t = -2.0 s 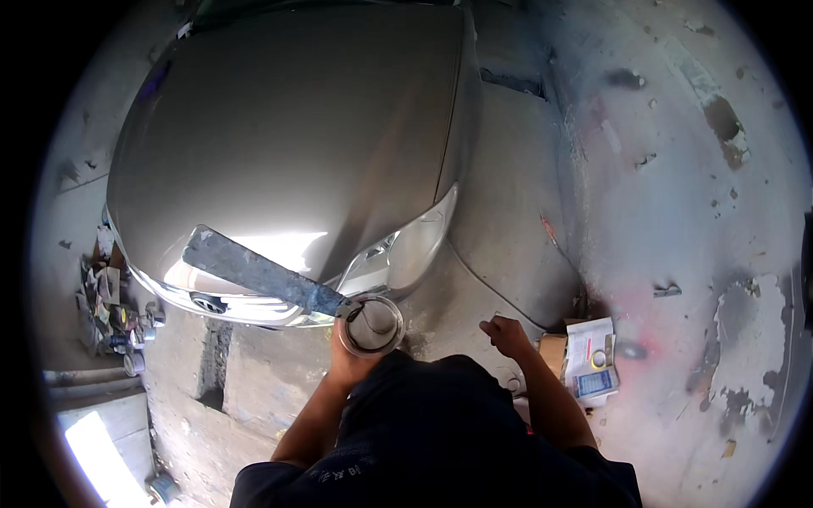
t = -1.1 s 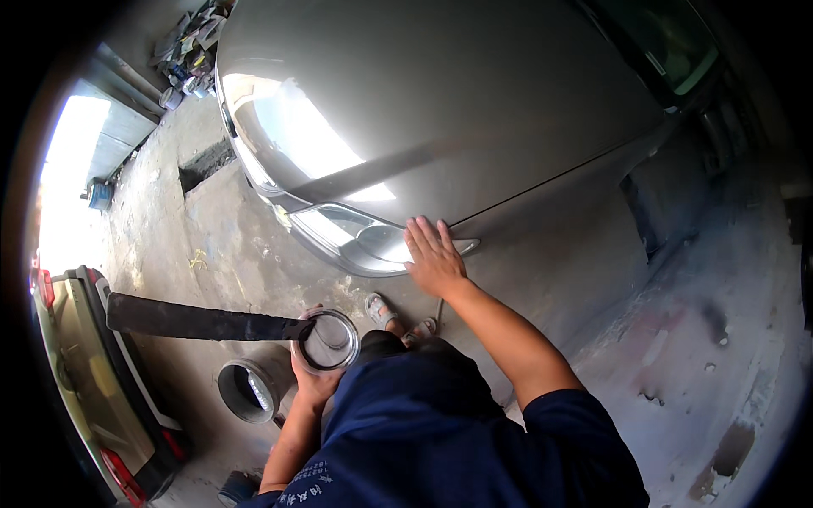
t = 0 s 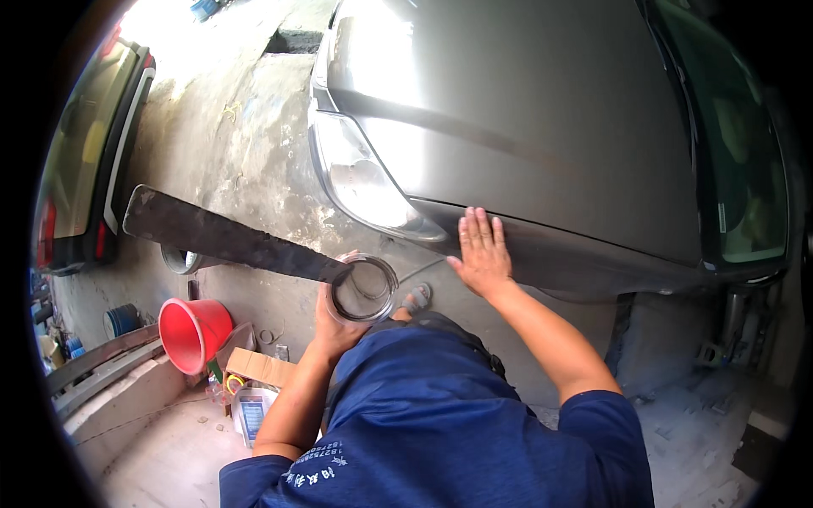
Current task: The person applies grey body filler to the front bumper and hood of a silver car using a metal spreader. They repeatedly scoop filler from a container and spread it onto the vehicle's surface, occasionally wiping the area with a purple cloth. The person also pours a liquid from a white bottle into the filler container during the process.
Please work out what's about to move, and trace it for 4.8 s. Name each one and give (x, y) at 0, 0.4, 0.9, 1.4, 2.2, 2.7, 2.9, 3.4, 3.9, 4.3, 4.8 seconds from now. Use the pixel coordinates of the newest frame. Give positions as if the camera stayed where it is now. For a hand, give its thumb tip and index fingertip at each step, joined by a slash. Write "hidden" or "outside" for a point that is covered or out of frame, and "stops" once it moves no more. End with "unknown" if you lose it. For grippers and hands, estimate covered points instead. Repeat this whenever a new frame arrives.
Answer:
clear plastic cup of grey paint: (363, 288) (360, 296) (360, 290) (397, 277) (445, 265) (424, 244) (423, 241) (426, 239) (429, 240) (426, 235) (423, 233)
long paint-stained metal spreader: (235, 241) (232, 253) (239, 244) (351, 198) (512, 214) (512, 235) (513, 236) (516, 235) (509, 228) stops
left hand: (382, 308)/(348, 260) (380, 314)/(345, 266) (377, 307)/(344, 258) (405, 297)/(391, 250) (448, 287)/(446, 243) (434, 259)/(415, 223) (433, 258)/(413, 222) (434, 256)/(413, 219) (437, 258)/(415, 218) (434, 252)/(411, 214) unknown
right hand: (450, 259)/(463, 219) (412, 220)/(422, 180) (381, 225)/(389, 185) (478, 282)/(490, 256) (499, 234)/(503, 228) (541, 239)/(542, 237) (543, 240)/(543, 237) (544, 240)/(545, 232) (507, 234)/(509, 229) (547, 235)/(546, 231) (542, 237)/(539, 233)

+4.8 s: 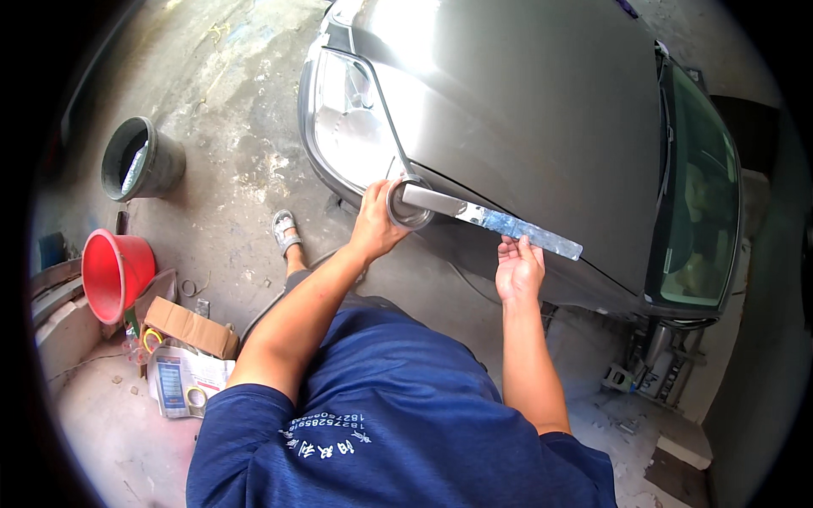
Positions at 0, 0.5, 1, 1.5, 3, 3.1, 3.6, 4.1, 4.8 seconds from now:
clear plastic cup of grey paint: (410, 203) (408, 200) (398, 196) (391, 192) (410, 200) (411, 199) (413, 205) (464, 286) (546, 406)
long paint-stained metal spreader: (497, 221) (494, 218) (487, 214) (480, 217) (494, 221) (494, 220) (508, 224) (585, 305) (613, 359)
right hand: (524, 235)/(522, 232) (522, 234)/(520, 230) (518, 230)/(516, 226) (511, 232)/(509, 231) (525, 235)/(522, 234) (524, 233)/(522, 233) (535, 234)/(533, 233) (556, 311)/(563, 317) (584, 436)/(581, 422)

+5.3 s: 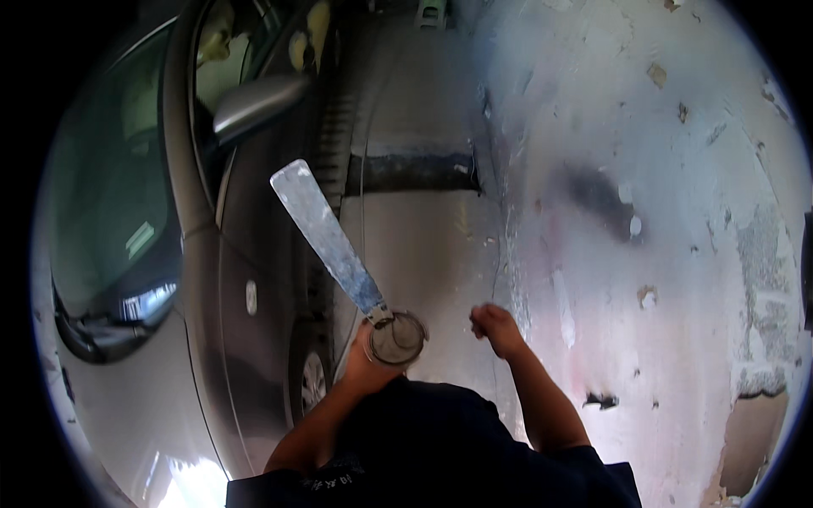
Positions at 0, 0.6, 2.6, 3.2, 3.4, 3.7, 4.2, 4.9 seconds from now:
clear plastic cup of grey paint: (395, 339) (398, 125) outside outside outside outside outside outside
long paint-stained metal spreader: (330, 241) (336, 81) outside outside outside outside outside outside
left hand: (413, 357)/(393, 316) (419, 137)/(396, 113) outside outside outside outside outside outside
right hand: (475, 311)/(472, 320) (507, 286)/(511, 299) (461, 53)/(460, 54) (446, 19)/(445, 20) (434, 5)/(434, 8) (437, 12)/(437, 14) (430, 8)/(430, 9) outside

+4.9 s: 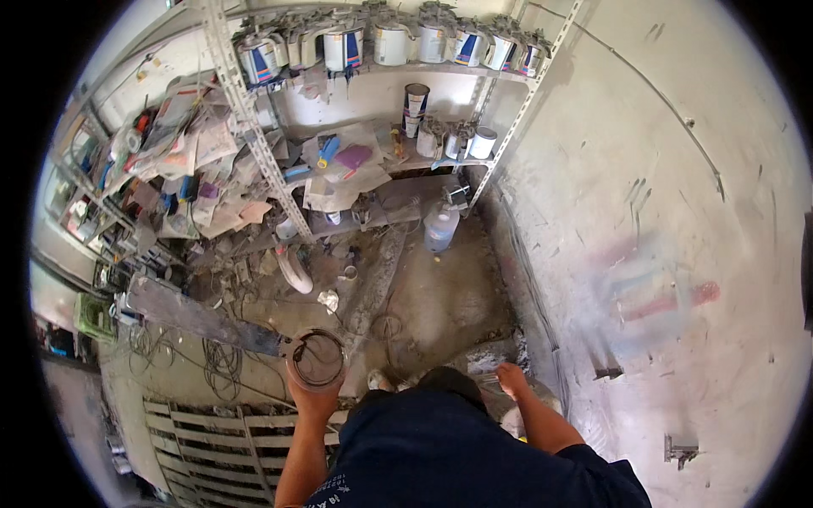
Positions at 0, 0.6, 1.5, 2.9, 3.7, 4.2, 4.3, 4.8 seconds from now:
clear plastic cup of grey paint: (316, 359) (308, 264) (306, 224) (315, 241) (333, 221) (324, 226) (324, 226) (317, 226)
long paint-stained metal spreader: (206, 321) (213, 254) (221, 203) (215, 230) (247, 171) (236, 169) stops
small white tint can with grey pouring lid (blue spout): (456, 142) (456, 142) (471, 143) (423, 153) (326, 146) (310, 156) (307, 157) (291, 164)
left hand: (344, 372)/(300, 346) (330, 267)/(283, 256) (329, 223)/(283, 221) (336, 244)/(298, 238) (356, 231)/(310, 219) (347, 239)/(301, 226) (346, 239)/(300, 227) (339, 236)/(293, 225)
right hand: (494, 374)/(497, 374) (477, 238)/(478, 240) (501, 154)/(492, 160) (448, 129)/(470, 132) (350, 83)/(367, 75) (327, 82)/(337, 78) (324, 82)/(334, 79) (300, 112)/(326, 82)

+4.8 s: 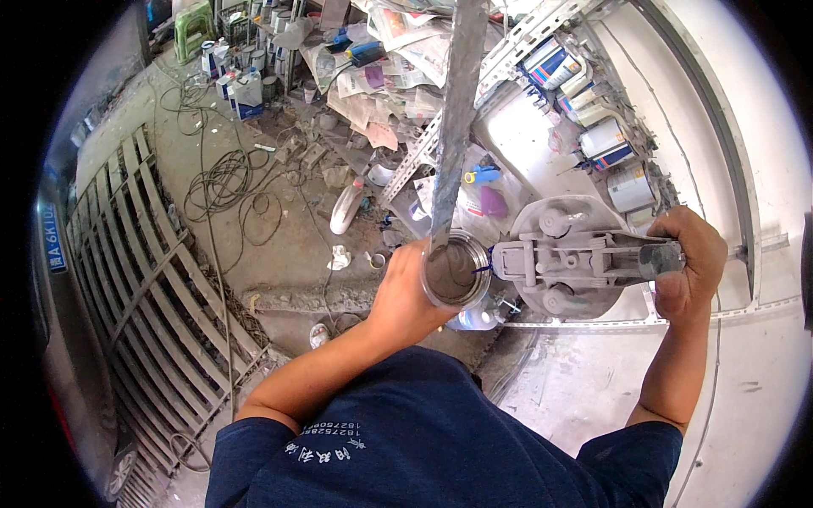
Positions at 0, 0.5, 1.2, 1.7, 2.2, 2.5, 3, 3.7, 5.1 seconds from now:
clear plastic cup of grey paint: (455, 269) (451, 265) (449, 262) (441, 262) (436, 261) (419, 252) (414, 256) (435, 252) (420, 254)
long paint-stained metal spreader: (457, 121) (455, 119) (453, 116) (434, 115) (400, 137) (365, 136) (362, 156) (365, 167) (356, 158)
small white tint can with grey pouring lid (blue spout): (567, 258) (564, 255) (559, 247) (561, 247) (543, 297) (551, 315) (561, 286) hidden (562, 281)
left hand: (458, 300)/(440, 240) (457, 296)/(439, 237) (456, 293)/(437, 235) (452, 293)/(432, 237) (447, 289)/(430, 236) (428, 278)/(403, 224) (426, 274)/(398, 230) (453, 271)/(418, 229) (436, 275)/(405, 230)
right hand: (664, 278)/(657, 235) (666, 256)/(656, 234) (657, 264)/(652, 223) (672, 240)/(647, 228) (609, 292)/(586, 294) (571, 316)/(561, 314) (557, 298)/(551, 297) (602, 267)/(598, 270) (672, 269)/(668, 272)

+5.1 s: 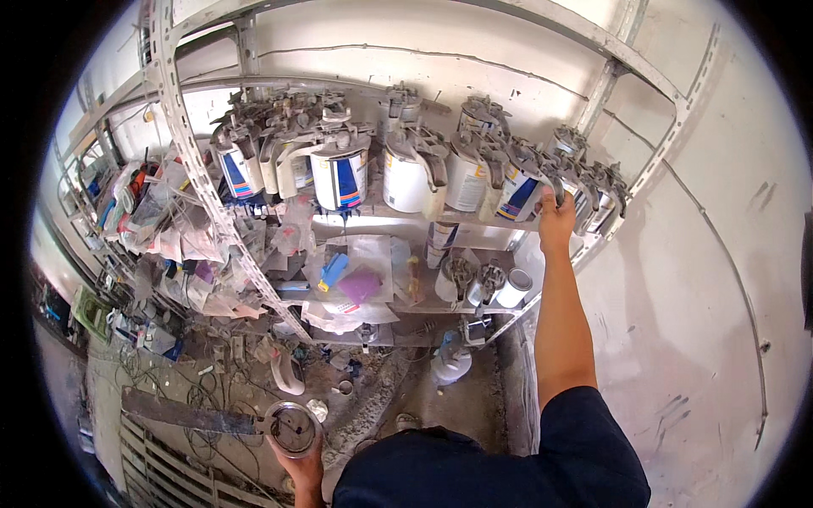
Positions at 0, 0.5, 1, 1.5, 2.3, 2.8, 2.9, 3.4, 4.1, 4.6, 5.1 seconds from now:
clear plastic cup of grey paint: (292, 429) (297, 426) (312, 414) (304, 411) (299, 404) (311, 405) stops
long paint-stained metal spreader: (193, 417) (195, 409) (195, 398) (195, 385) (198, 357) (215, 327) (218, 326) (216, 319) (225, 310) stops
white and blue tint can with grey pouring lid (red spout): (523, 188) (546, 229) (501, 427) (496, 408) (369, 331) (248, 419) (242, 427) (235, 433) (209, 455) (215, 460) (208, 474)
left hand: (316, 433)/(269, 420) (323, 431)/(275, 415) (338, 423)/(294, 399) (330, 419)/(291, 398) (323, 416)/(285, 395) (333, 423)/(292, 399) (334, 423)/(291, 399) (333, 422)/(294, 400) (336, 421)/(286, 391) stops
right hand: (548, 187)/(550, 192) (596, 255)/(591, 255) (506, 407)/(519, 401) (505, 411)/(514, 403) (438, 323)/(439, 267) (261, 404)/(294, 326) (249, 409)/(279, 336) (235, 404)/(253, 351) (252, 469)/(245, 407) (247, 464)/(242, 414) (267, 499)/(248, 442)

